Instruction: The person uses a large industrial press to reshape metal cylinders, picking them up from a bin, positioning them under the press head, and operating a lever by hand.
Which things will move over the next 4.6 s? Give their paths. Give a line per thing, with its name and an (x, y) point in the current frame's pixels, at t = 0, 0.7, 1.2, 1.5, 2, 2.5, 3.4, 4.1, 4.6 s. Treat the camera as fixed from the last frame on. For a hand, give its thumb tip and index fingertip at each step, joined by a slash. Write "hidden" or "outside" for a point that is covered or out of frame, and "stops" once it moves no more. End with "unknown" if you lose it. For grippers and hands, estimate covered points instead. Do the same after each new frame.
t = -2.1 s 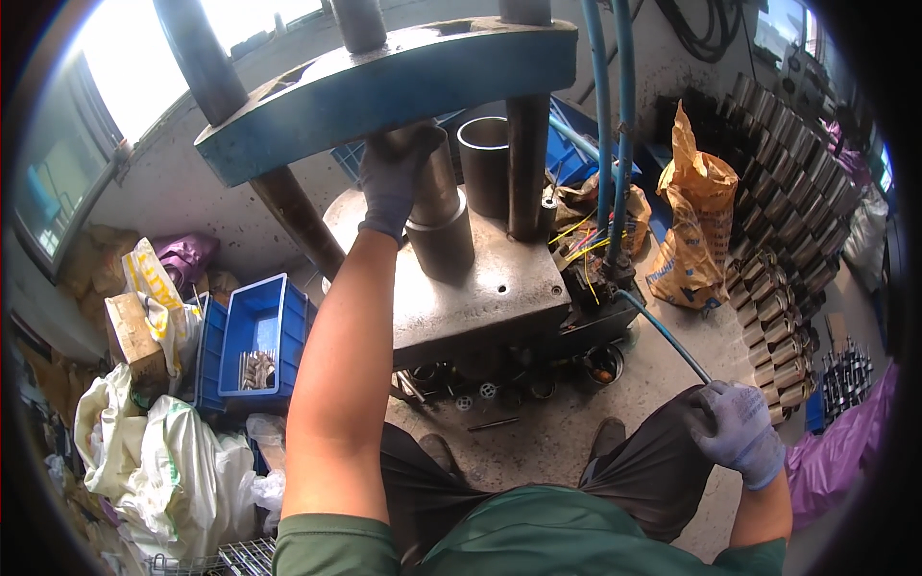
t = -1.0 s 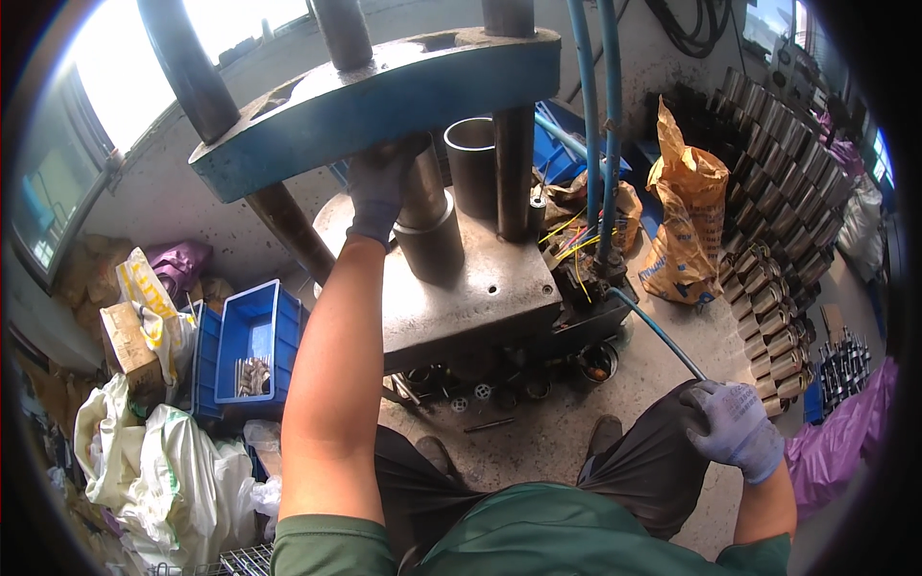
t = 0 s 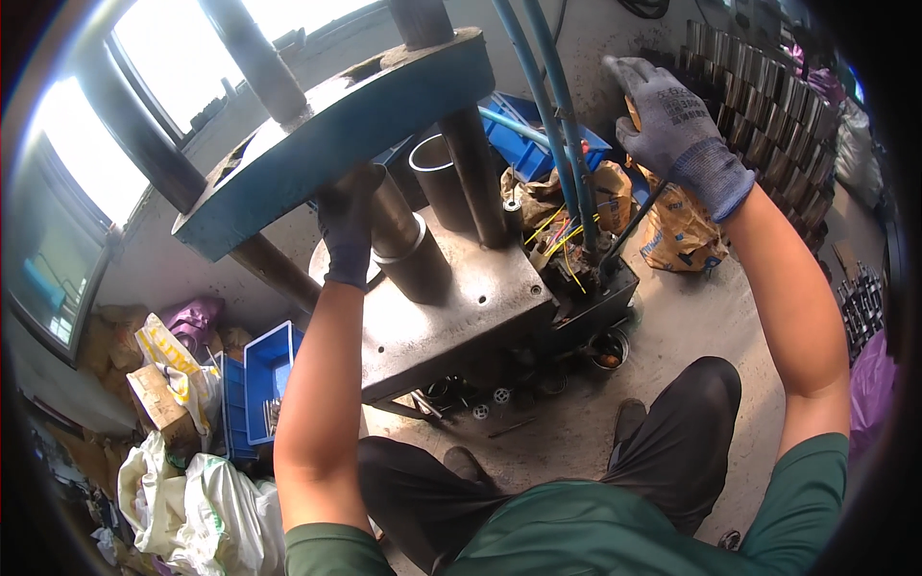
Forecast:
blue press lever with ball knob: (641, 213) (651, 213) (645, 221) (661, 286) (667, 312) stops
short small steel tube: (350, 187) (342, 202) (335, 216) (359, 301) (346, 309) (348, 319) stops
steel cylinder in dark die sleeve: (402, 240) (407, 239) (399, 238) (399, 238) (399, 238) (408, 236) (490, 286) (489, 287) (493, 298)
left hand: (377, 174)/(353, 165) (391, 169)/(369, 153) (370, 231)/(361, 226) (362, 313)/(359, 304) (373, 293)/(357, 278) (395, 266)/(389, 262) (429, 305)/(437, 290) (420, 284)/(450, 283) (432, 301)/(468, 299)
right hand: (627, 112)/(616, 50) (625, 134)/(637, 110) (635, 132)/(644, 115) (711, 284)/(708, 244) (393, 261)/(371, 205) (383, 244)/(376, 201) (557, 235)/(550, 233) (555, 238)/(547, 230) (565, 248)/(551, 237)

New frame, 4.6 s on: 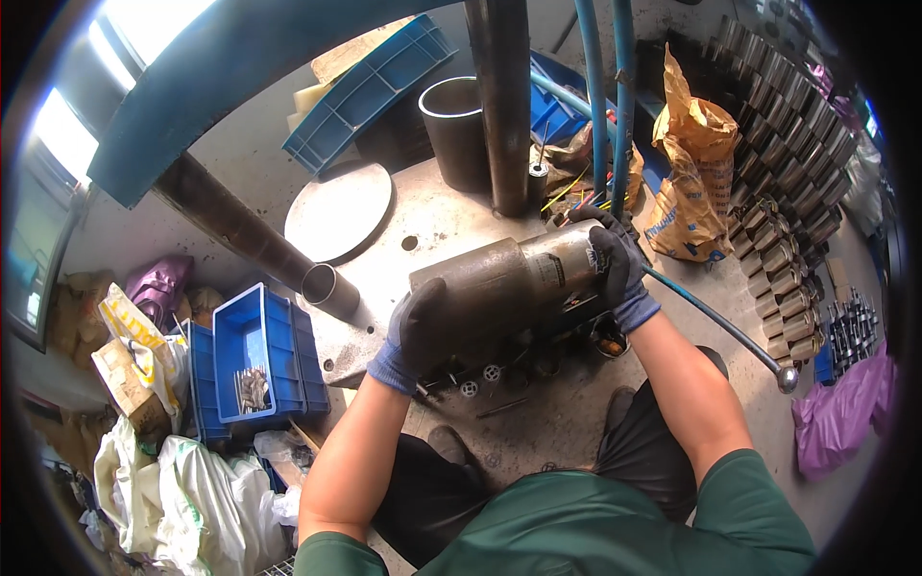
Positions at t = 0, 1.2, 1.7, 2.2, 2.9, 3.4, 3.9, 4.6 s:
steel cylinder in dark die sleeve: (509, 281) (522, 254) (447, 257) (455, 263) (521, 204) (503, 202) (484, 251) (501, 140)
left hand: (436, 281)/(476, 278) (438, 274)/(437, 273) (454, 347)/(465, 335) (462, 336)/(479, 324) (476, 329)/(478, 323) (517, 324)/(516, 324) (492, 337)/(505, 336) (472, 279)/(474, 265)
right hand: (600, 232)/(580, 215) (619, 189)/(619, 175) (382, 266)/(401, 146) (438, 301)/(432, 219) (521, 214)/(554, 149) (497, 216)/(512, 158) (453, 303)/(480, 212) (501, 189)/(547, 98)

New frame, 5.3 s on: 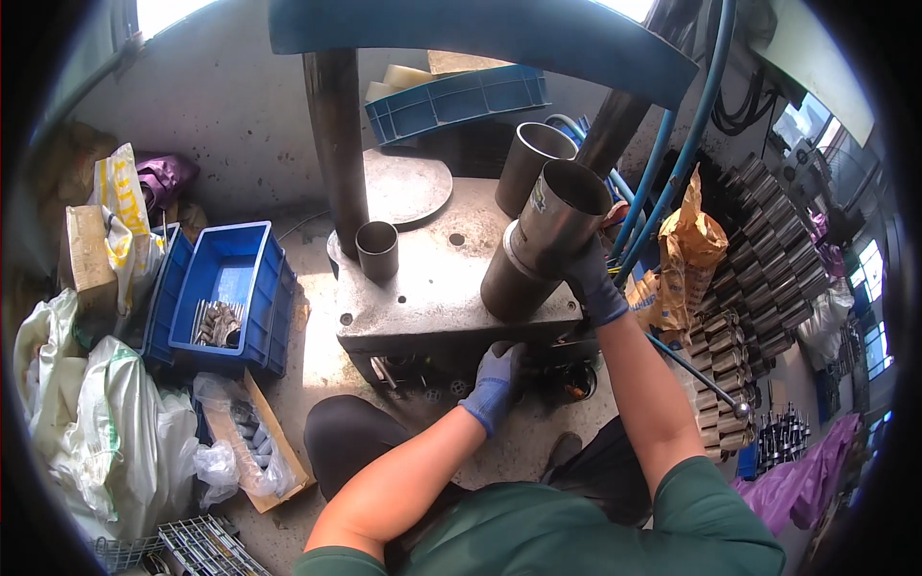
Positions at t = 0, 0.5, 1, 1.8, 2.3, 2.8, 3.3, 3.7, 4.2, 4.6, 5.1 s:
steel cylinder in dark die sleeve: (540, 242) (527, 284) (586, 201) (518, 255) (558, 295) (625, 188) (527, 232) (526, 271) (585, 255) (552, 253) (551, 247)
left hand: (524, 344)/(532, 346) (494, 349)/(500, 350) (532, 325)/(538, 318) (491, 339)/(490, 334) (508, 352)/(508, 349) (555, 288)/(546, 285) (532, 358)/(525, 359) (502, 345)/(507, 341) (515, 315)/(517, 302) (521, 360)/(527, 367) (519, 334)/(513, 332)
right hand: (535, 260)/(565, 209) (508, 326)/(553, 253) (573, 230)/(632, 180) (514, 282)/(536, 224) (544, 334)/(591, 278) (646, 201)/(673, 159) (532, 241)/(559, 197) (515, 300)/(548, 241) (541, 312)/(610, 236) (537, 272)/(594, 224) (551, 264)/(573, 226)

